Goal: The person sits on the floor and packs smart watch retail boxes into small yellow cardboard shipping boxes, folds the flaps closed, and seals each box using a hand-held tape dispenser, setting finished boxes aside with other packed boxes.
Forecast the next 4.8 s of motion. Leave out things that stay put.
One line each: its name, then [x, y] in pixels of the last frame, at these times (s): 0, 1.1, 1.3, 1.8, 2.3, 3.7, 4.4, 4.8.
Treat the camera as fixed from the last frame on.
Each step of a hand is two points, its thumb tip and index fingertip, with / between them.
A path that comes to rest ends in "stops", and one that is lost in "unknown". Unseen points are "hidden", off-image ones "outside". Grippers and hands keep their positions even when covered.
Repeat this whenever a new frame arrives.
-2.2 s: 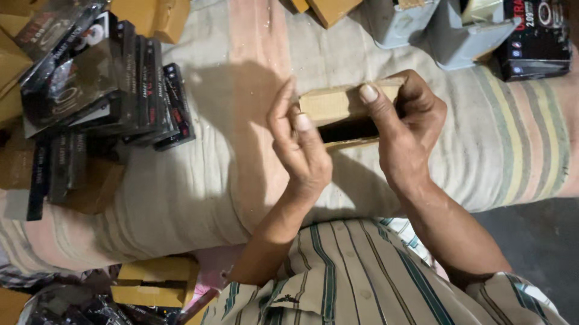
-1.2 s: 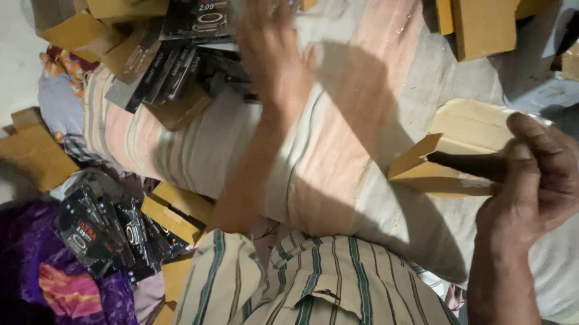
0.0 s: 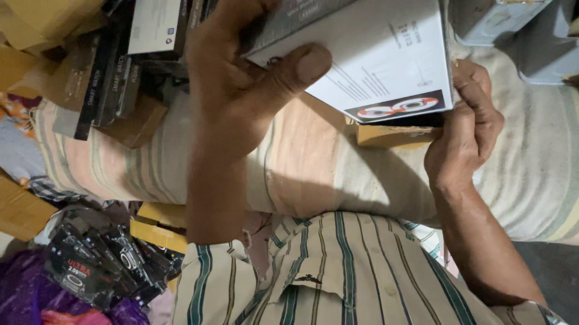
slim yellow cardboard box: [398, 134] [415, 110] [419, 119] [424, 114] [419, 117] [401, 128] [386, 140] [386, 140]
black and white smart watch retail box: [371, 59] [428, 103] [429, 112] hidden hidden hidden hidden hidden
left hand: [322, 66]/[297, 28] [396, 119]/[377, 99] [388, 103]/[382, 97] [407, 87]/[416, 74] [407, 99]/[410, 76] [398, 90]/[394, 72] [466, 68]/[482, 39] [465, 63]/[484, 31]
right hand: [456, 104]/[437, 74] [486, 100]/[492, 71] [506, 115]/[484, 85] [491, 83]/[471, 84] [465, 91]/[470, 90] [447, 86]/[450, 68] outside outside

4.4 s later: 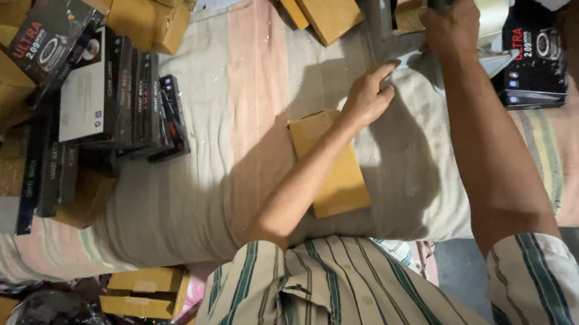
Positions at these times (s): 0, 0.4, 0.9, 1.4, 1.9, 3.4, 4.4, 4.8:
slim yellow cardboard box: [333, 167] [333, 167] [333, 167] [333, 167] [333, 167] [338, 125] [314, 114] [303, 128]
piece of brown tape: hidden [415, 19] [407, 55] [399, 80] [324, 99] [345, 131] [307, 115] [260, 117]
left hand: [390, 86]/[396, 60] [389, 81]/[398, 52] [406, 46]/[403, 59] [396, 73]/[386, 78] [308, 105]/[295, 94] [333, 141]/[319, 133] [319, 128]/[294, 113] [264, 119]/[252, 101]
right hand: [426, 13]/[437, 1] [425, 22]/[440, 12] [415, 49]/[426, 47] [403, 72]/[408, 75] [332, 94]/[340, 94] [346, 124]/[361, 138] [316, 152]/[338, 137] [333, 141]/[358, 114]

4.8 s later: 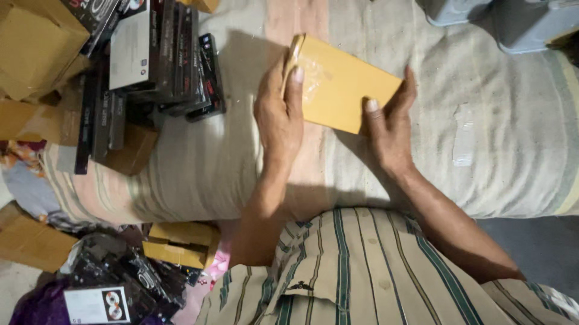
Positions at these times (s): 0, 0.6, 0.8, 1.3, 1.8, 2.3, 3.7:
slim yellow cardboard box: [342, 86] [358, 111] [384, 110] [369, 114] [365, 115] [361, 120] [362, 150]
left hand: [302, 72]/[291, 53] [323, 95]/[306, 82] [325, 93]/[316, 80] [326, 95]/[318, 88] [327, 99]/[321, 91] [319, 93]/[308, 92] [344, 136]/[322, 110]
right hand: [373, 101]/[404, 72] [384, 87]/[413, 64] [334, 104]/[346, 72] [375, 89]/[398, 60] [372, 94]/[382, 79] [396, 93]/[418, 76] [376, 136]/[403, 98]

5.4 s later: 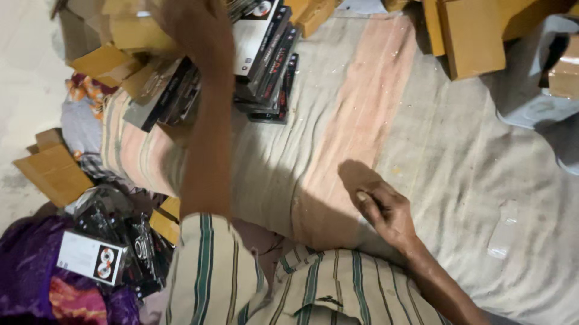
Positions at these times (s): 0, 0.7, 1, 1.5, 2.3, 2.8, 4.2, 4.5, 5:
deep yellow cardboard box with flaps: [145, 25] [425, 154] [420, 154] [423, 150] [415, 166] [416, 166] [419, 154] [443, 175] [450, 181]
black ULTRA smart watch retail box: hidden hidden hidden hidden hidden hidden [407, 157] [445, 185] [457, 187]
left hand: outside [426, 227]/[410, 202] [399, 187]/[385, 165] [392, 152]/[381, 122] unknown
right hand: [367, 194]/[364, 187] [461, 197]/[490, 166] [449, 189]/[455, 165] [458, 183]/[475, 155] [394, 216]/[411, 146] [397, 222]/[442, 142] [442, 194]/[493, 158] [517, 166]/[512, 134] [474, 239]/[517, 222]

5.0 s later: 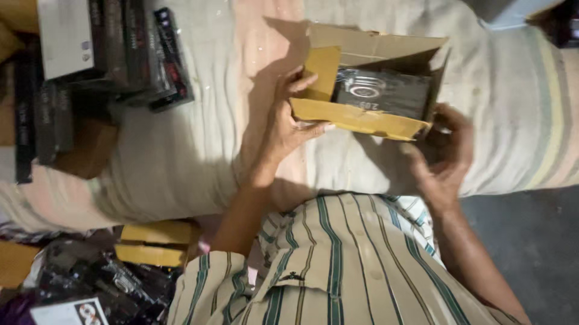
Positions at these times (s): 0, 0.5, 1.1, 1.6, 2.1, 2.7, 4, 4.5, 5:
deep yellow cardboard box with flaps: [369, 90] [352, 69] [360, 80] [360, 82] [337, 79] [334, 82] [352, 90] [349, 93] [352, 98]
black ULTRA smart watch retail box: [380, 92] [363, 69] [366, 80] [386, 78] [343, 82] [331, 73] hidden hidden hidden
left hand: [333, 126]/[311, 72] [331, 136]/[312, 85] [304, 147]/[347, 126] [380, 103]/[375, 86] [354, 87]/[361, 34] [307, 106]/[261, 68] [330, 39]/[332, 28] [345, 56]/[327, 33] [365, 61]/[370, 33]
right hand: [410, 140]/[445, 105] [399, 96]/[416, 62] [426, 69]/[433, 63] [427, 65]/[428, 64] [398, 96]/[387, 82] [380, 82]/[409, 48] [361, 140]/[395, 98] [365, 143]/[371, 110] [413, 112]/[420, 81]

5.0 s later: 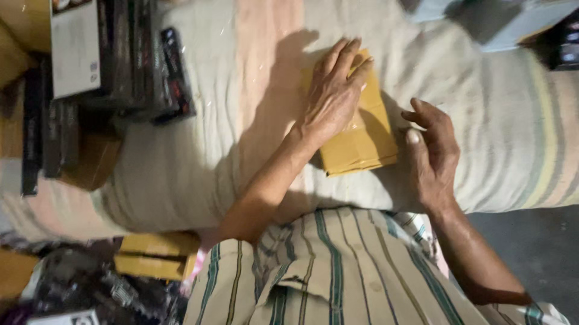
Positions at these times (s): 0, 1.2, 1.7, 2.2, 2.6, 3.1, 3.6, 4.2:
deep yellow cardboard box with flaps: [351, 116] [350, 119] [350, 119] [350, 119] [354, 110] [357, 109] stops
piece of brown tape: hidden outside outside [444, 30] [448, 60] [354, 102] [354, 107] [348, 102]
left hand: [364, 81]/[369, 55] [425, 2]/outside outside [437, 21]/[426, 28] [374, 117]/[354, 87] [360, 161]/[344, 135] [358, 160]/[343, 139] [354, 139]/[338, 113]
right hand: [410, 132]/[417, 102] outside outside [451, 27]/[464, 18] [456, 52]/[479, 33] [363, 95]/[376, 70] [360, 100]/[377, 77] [356, 98]/[377, 76]

